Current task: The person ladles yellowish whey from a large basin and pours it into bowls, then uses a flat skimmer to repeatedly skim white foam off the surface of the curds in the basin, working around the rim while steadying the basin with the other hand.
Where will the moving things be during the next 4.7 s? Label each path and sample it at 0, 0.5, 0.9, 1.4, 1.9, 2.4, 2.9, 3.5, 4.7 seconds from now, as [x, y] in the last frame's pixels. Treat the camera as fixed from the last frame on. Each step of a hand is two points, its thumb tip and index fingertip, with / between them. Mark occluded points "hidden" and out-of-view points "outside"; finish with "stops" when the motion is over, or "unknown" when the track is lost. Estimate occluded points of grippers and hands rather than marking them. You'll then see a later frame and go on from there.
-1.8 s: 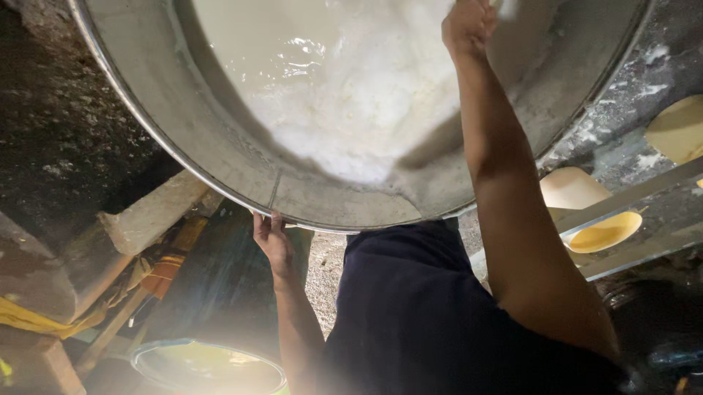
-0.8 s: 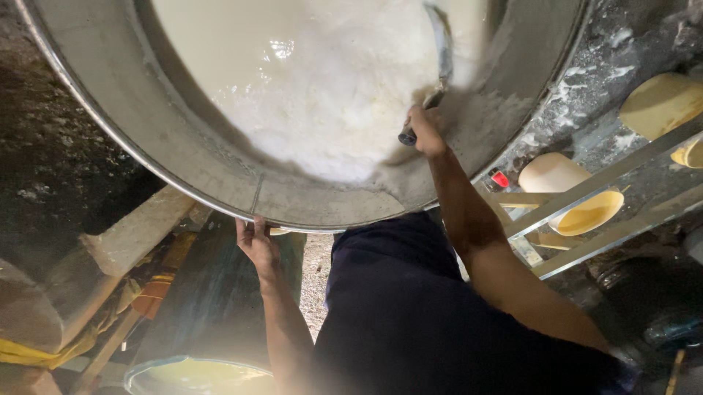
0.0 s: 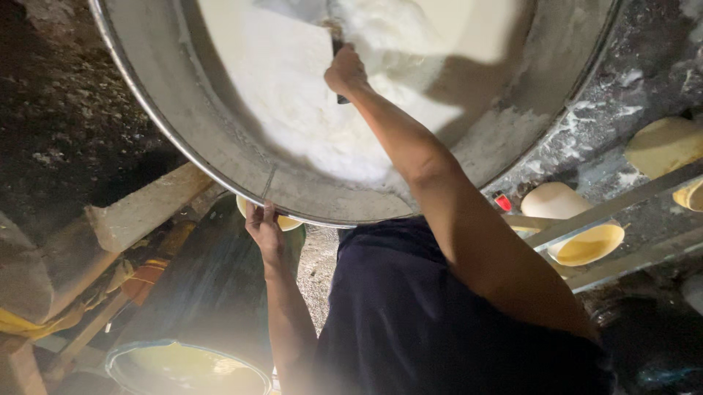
flat metal skimmer with black handle: [313, 11] [273, 65] [313, 107] [393, 132] [457, 147] [596, 195] [537, 39] [492, 51] [323, 25]
left hand: [268, 194]/[257, 179] [267, 185]/[251, 168] [268, 178]/[249, 161] [269, 171]/[246, 155] [274, 163]/[251, 146] [275, 157]/[261, 143] [271, 165]/[249, 149] [268, 184]/[261, 173] [267, 184]/[254, 170]
right hand: [330, 62]/[347, 45] [297, 91]/[304, 80] [341, 143]/[348, 118] [418, 166]/[424, 148] [510, 180]/[514, 166] outside/[697, 241] [608, 118]/[638, 96] [440, 91]/[448, 91] [334, 76]/[350, 57]

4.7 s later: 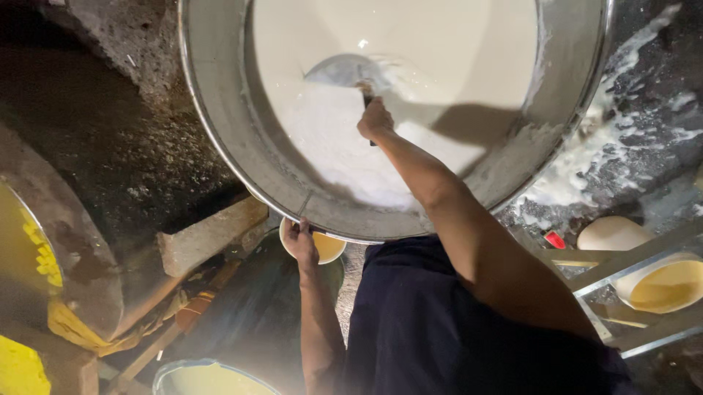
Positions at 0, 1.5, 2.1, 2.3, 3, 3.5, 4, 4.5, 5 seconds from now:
flat metal skimmer with black handle: [351, 74] [449, 164] [543, 175] [616, 191] [471, 20] [502, 94] [466, 100] [391, 70] [318, 98]
left hand: [303, 206]/[293, 194] [306, 188]/[293, 178] [308, 183]/[291, 171] [307, 181]/[289, 171] [303, 202]/[292, 191] [302, 221]/[291, 206] [303, 230]/[291, 215] [301, 222]/[293, 210] [300, 209]/[287, 196]
right hand: [362, 113]/[375, 97] [479, 191]/[486, 172] [629, 207]/[637, 195] outside [498, 86]/[526, 68] [461, 119]/[460, 126] [432, 136]/[440, 143] [385, 107]/[402, 102] [342, 112]/[348, 107]

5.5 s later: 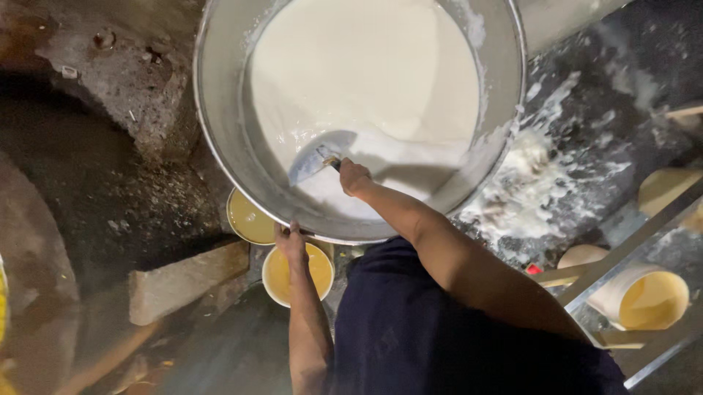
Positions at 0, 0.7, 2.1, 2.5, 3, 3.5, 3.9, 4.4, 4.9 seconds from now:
flat metal skimmer with black handle: [321, 155] [401, 172] [427, 70] [464, 95] [453, 128] [401, 120] [332, 111] [311, 147] [352, 172]
left hand: [293, 212]/[280, 203] [296, 206]/[281, 200] [299, 213]/[292, 207] [298, 218]/[291, 212] [296, 228]/[294, 227] [295, 228]/[295, 228] [296, 218]/[295, 212] [296, 211]/[287, 201] [296, 210]/[287, 203]
right hand: [344, 176]/[347, 162] [430, 192]/[432, 181] [502, 85]/[509, 62] [434, 112]/[452, 107] [421, 154]/[432, 159] [387, 139]/[404, 138] [345, 139]/[356, 125] [330, 159]/[335, 152] [374, 194]/[375, 178]

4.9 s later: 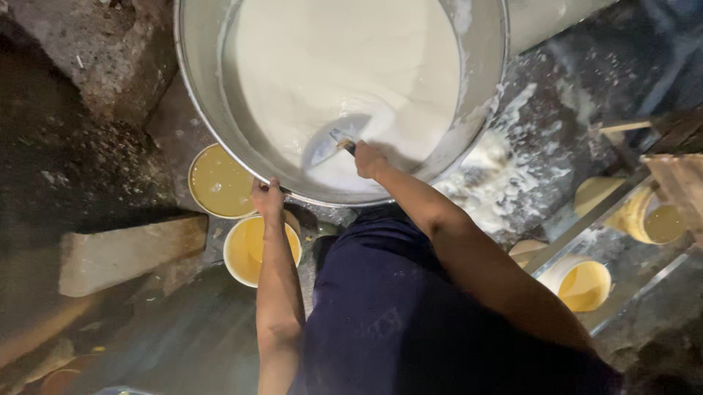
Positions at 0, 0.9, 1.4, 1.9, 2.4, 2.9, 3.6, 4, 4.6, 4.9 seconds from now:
flat metal skimmer with black handle: [335, 137] [438, 149] [568, 127] [427, 29] [445, 89] [422, 112] [347, 75] [287, 62] [301, 113] [321, 129]
left hand: [275, 169]/[265, 161] [280, 166]/[270, 160] [281, 168]/[273, 161] [277, 173]/[268, 163] [276, 184]/[268, 176] [270, 199]/[264, 190] [270, 195]/[261, 186] [274, 175]/[267, 164] [273, 166]/[264, 160] [273, 166]/[256, 161]
right hand: [356, 162]/[358, 146] [487, 171]/[486, 154] [664, 150]/[655, 131] [494, 46]/[503, 22] [410, 110]/[427, 112] [393, 133]/[404, 139] [336, 82]/[352, 78] [304, 73]/[313, 66] [319, 126]/[320, 110] [343, 153]/[346, 135]

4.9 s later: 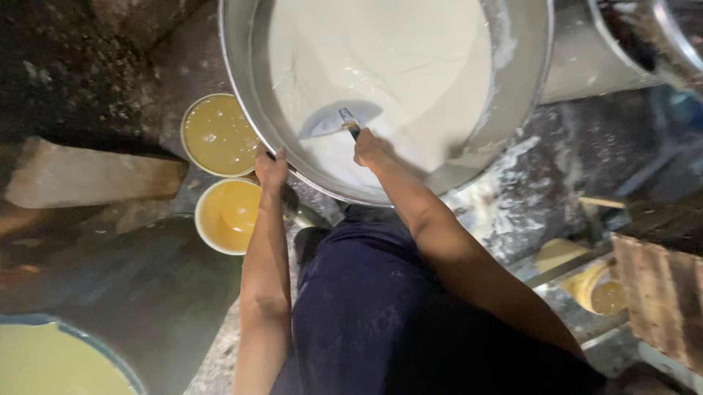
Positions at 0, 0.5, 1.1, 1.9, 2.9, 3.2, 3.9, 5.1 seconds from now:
flat metal skimmer with black handle: [342, 117] [395, 151] [444, 168] hidden outside [335, 30] [407, 89] outside
left hand: [285, 138]/[269, 127] [289, 133]/[274, 124] [292, 131]/[275, 125] [287, 124]/[259, 123] [273, 135]/[247, 136] [272, 133]/[252, 136] [280, 115]/[261, 116] [276, 147]/[250, 144]
right hand: [355, 148]/[363, 132] [411, 177]/[418, 164] [492, 199]/[494, 182] unknown

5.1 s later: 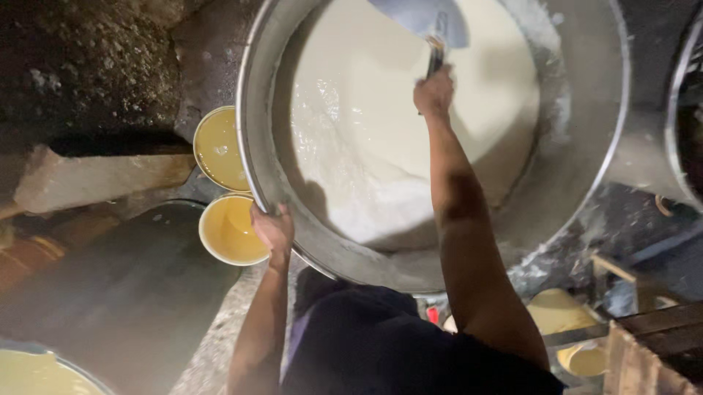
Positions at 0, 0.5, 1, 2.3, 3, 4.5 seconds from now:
flat metal skimmer with black handle: [428, 19] [388, 61] [403, 90] [486, 91] hidden [487, 137]
left hand: [281, 201]/[255, 193] [275, 212]/[257, 216] [278, 198]/[245, 198] [282, 186]/[252, 183] [273, 205]/[245, 204] [279, 179]/[250, 181]
right hand: [420, 72]/[446, 56] [386, 75]/[401, 65] [411, 107]/[421, 105] [479, 172]/[500, 162] unknown

